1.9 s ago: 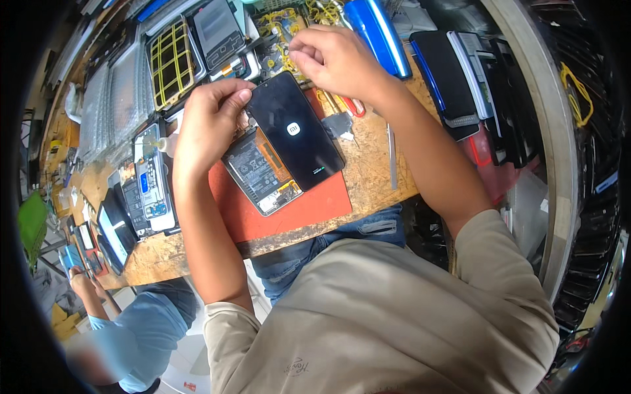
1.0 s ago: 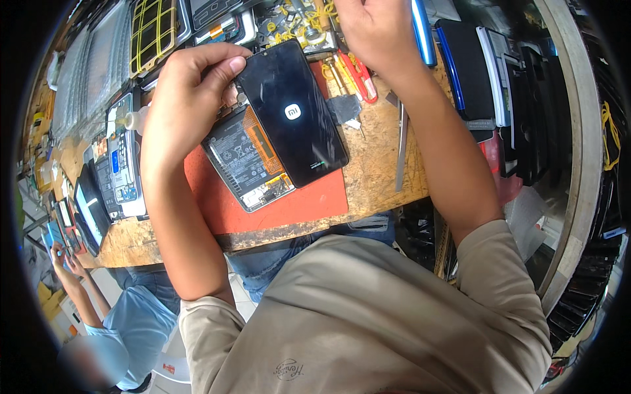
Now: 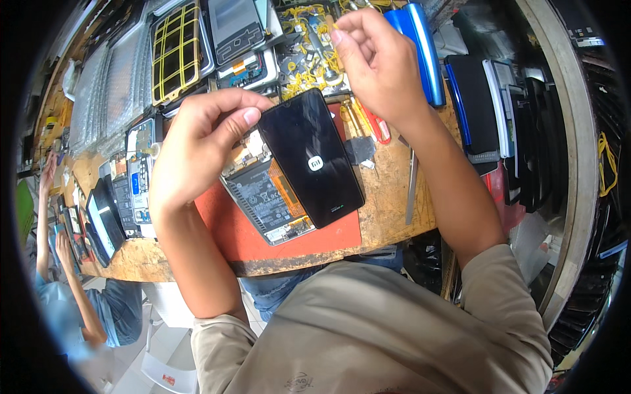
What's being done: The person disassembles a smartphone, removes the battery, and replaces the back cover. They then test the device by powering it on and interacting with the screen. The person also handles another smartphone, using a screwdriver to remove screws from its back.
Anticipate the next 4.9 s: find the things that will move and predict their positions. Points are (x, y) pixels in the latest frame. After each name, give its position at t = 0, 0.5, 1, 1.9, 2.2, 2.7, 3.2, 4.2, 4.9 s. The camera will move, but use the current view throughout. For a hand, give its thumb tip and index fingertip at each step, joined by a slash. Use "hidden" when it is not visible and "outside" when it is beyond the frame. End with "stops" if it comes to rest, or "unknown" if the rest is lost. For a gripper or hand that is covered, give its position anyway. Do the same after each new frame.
left hand: (258, 111)/(268, 111) (260, 116)/(266, 112) (260, 117)/(263, 112) (258, 106)/(265, 107) (266, 105)/(274, 109) (270, 105)/(279, 108) (266, 100)/(274, 108) (264, 78)/(278, 112) (273, 91)/(276, 114)
right hand: (335, 38)/(342, 33) (322, 45)/(332, 46) (324, 45)/(336, 48) (318, 37)/(339, 44) (322, 37)/(341, 47) (320, 40)/(329, 39) (316, 42)/(333, 49) (329, 41)/(336, 43) (321, 47)/(335, 51)

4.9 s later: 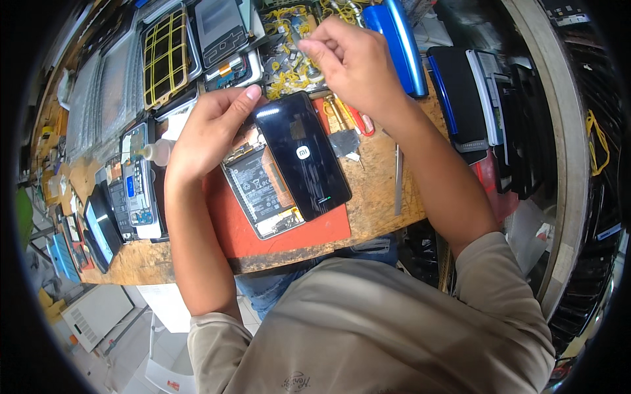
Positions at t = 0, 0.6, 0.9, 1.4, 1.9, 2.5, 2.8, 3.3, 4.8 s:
left hand: (258, 91)/(263, 113) (257, 93)/(262, 113) (257, 93)/(263, 113) (263, 100)/(266, 110) (244, 135)/(247, 115) (252, 122)/(256, 112) (257, 119)/(260, 116) (202, 66)/(211, 68) (260, 65)/(253, 66)
right hand: (302, 46)/(316, 49) (304, 38)/(316, 41) (304, 43)/(317, 47) (309, 35)/(318, 37) (302, 41)/(312, 44) (299, 40)/(327, 55) (310, 37)/(320, 40) (303, 43)/(325, 52) (308, 56)/(312, 66)

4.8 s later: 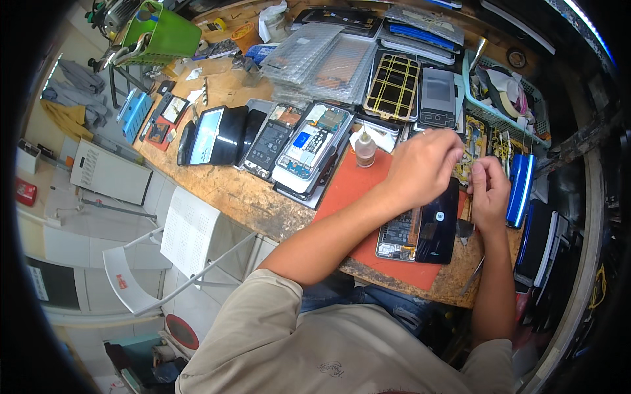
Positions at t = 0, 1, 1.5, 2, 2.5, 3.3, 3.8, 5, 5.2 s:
left hand: (456, 150)/(451, 147) (463, 140)/(452, 138) (358, 244)/(353, 242) (362, 272)/(362, 269) (366, 271)/(363, 269) (395, 280)/(396, 279) (395, 261)/(397, 259) (377, 254)/(372, 259) (378, 255)/(373, 260)
right hand: (477, 163)/(472, 170) (492, 146)/(494, 157) (500, 143)/(505, 132) (507, 264)/(514, 250) (412, 279)/(412, 274) (415, 282)/(417, 278) (419, 281)/(421, 277) (396, 288)/(396, 285) (395, 288)/(395, 285)

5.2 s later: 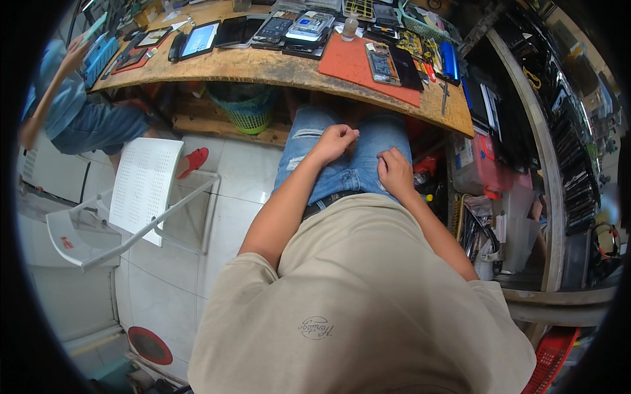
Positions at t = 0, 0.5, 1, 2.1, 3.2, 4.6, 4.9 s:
cracked phone screen with silver metal backing: hidden hidden (268, 138) (341, 172) (371, 145) (365, 136) (333, 130)
left hand: (358, 132)/(353, 141) (275, 130)/(273, 130) (264, 149)/(266, 152) (323, 120)/(319, 118) (338, 148)/(341, 134) (337, 145)/(337, 130) (283, 120)/(347, 105)
right hand: (381, 161)/(380, 158) (393, 165)/(393, 163) (402, 169)/(401, 166) (374, 171)/(359, 169) (379, 169)/(367, 152) (383, 175)/(380, 139) (362, 189)/(363, 159)

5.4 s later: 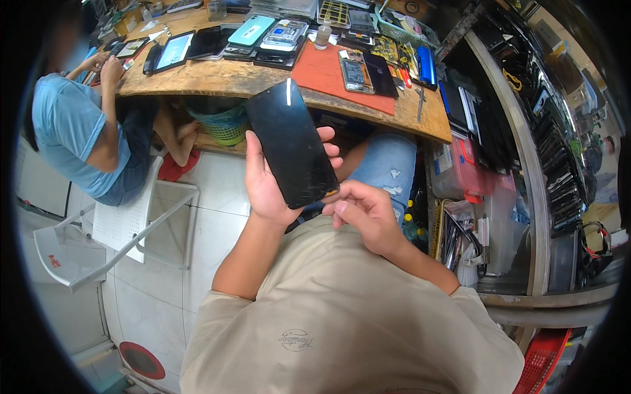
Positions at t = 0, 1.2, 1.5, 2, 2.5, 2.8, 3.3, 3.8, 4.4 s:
cracked phone screen with silver metal backing: (293, 145) (354, 170) (352, 169) (333, 151) hidden hidden hidden hidden hidden
left hand: (245, 134)/(308, 116) (332, 158)/(333, 174) (325, 162)/(331, 170) (309, 170)/(314, 176) (301, 117)/(301, 121) (292, 146)/(288, 145) (285, 166)/(280, 164) (273, 167)/(268, 163) (262, 163)/(259, 153)
right hand: (335, 207)/(324, 200) (372, 168)/(369, 176) (370, 170)/(367, 175) (343, 149)/(341, 155) (339, 139)/(336, 141) (347, 154)/(345, 156) (355, 165)/(353, 165) (352, 160)/(349, 158) (326, 180)/(318, 173)

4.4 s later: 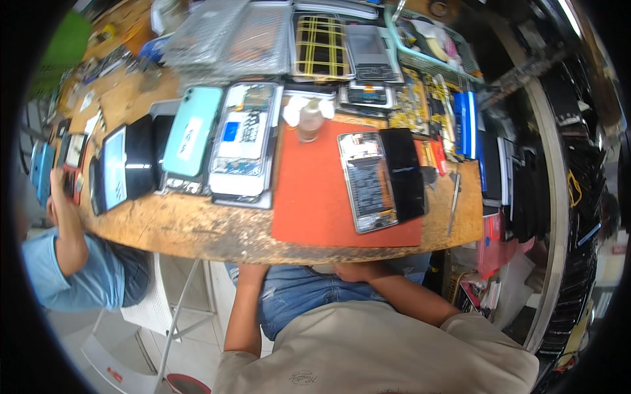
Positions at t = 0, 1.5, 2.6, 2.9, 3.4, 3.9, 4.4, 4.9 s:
mint green iPhone: (192, 131) (153, 147) (372, 93) (370, 98) (376, 97) (379, 99) (381, 102) (386, 104)
left hand: (265, 239)/(258, 228) (117, 145)/(151, 78) (332, 51)/(384, 48) (332, 52)/(373, 39) (335, 50)/(381, 36) (340, 51)/(386, 39) (341, 52)/(389, 41) (349, 57)/(388, 43)
right hand: (337, 260)/(328, 248) (299, 256)/(295, 244) (391, 155)/(387, 133) (388, 162)/(378, 116) (388, 159)/(383, 116) (396, 143)/(382, 120) (395, 152)/(382, 124) (384, 161)/(382, 128)

